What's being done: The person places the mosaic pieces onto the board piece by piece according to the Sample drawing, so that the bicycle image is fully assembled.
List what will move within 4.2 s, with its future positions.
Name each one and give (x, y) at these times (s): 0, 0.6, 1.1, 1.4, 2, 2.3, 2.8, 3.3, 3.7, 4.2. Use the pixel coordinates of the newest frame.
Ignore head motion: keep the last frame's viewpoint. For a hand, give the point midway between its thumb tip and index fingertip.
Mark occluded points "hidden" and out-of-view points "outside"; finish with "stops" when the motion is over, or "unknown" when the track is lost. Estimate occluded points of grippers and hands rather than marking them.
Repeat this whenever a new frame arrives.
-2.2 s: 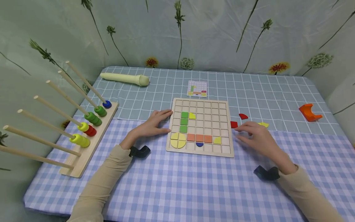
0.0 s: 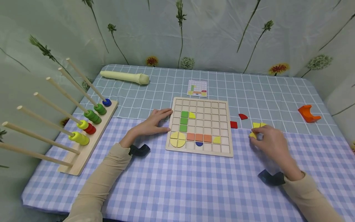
yellow quarter-circle mosaic piece: (253, 136) (233, 140) (224, 140) stops
yellow quarter-circle mosaic piece: (256, 125) (256, 125) (256, 125) (256, 125) (256, 125) (256, 125) (256, 125) (256, 126) (248, 128) (234, 141)
right hand: (252, 136) (232, 140) (223, 140) (222, 140) (235, 130) (248, 123) (254, 126) (254, 126) (247, 130) (231, 144)

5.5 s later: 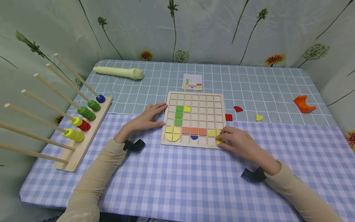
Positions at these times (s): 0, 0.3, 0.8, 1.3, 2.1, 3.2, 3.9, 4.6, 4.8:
yellow quarter-circle mosaic piece: (259, 118) (259, 118) (259, 118) (259, 118) (259, 118) (249, 123) (224, 135) (212, 141) (212, 140)
right hand: (216, 144) (217, 141) (219, 136) (240, 124) (258, 119) (248, 125) (224, 137) (211, 143) (211, 143)

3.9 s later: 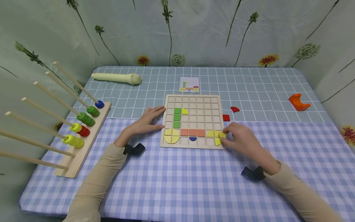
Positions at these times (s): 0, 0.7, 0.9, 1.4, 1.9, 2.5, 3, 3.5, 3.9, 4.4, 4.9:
yellow quarter-circle mosaic piece: (222, 135) (210, 141) stops
red square mosaic piece: (226, 118) (226, 118) (226, 118) (226, 118) (226, 118) (226, 118) (226, 118) (226, 118) (226, 117) (224, 118) (219, 123)
right hand: (222, 137) (209, 144) (209, 143) (209, 143) (206, 138) (212, 132) (227, 120) (232, 116) (227, 118) (223, 120) (218, 125)

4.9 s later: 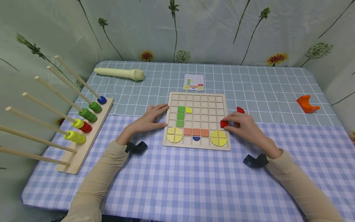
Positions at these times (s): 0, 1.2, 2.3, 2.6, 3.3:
red quarter-circle mosaic piece: (240, 110) (240, 110) (239, 109) (234, 110) (216, 124)
right hand: (223, 125) (225, 121) (237, 109) (232, 111) (214, 124)

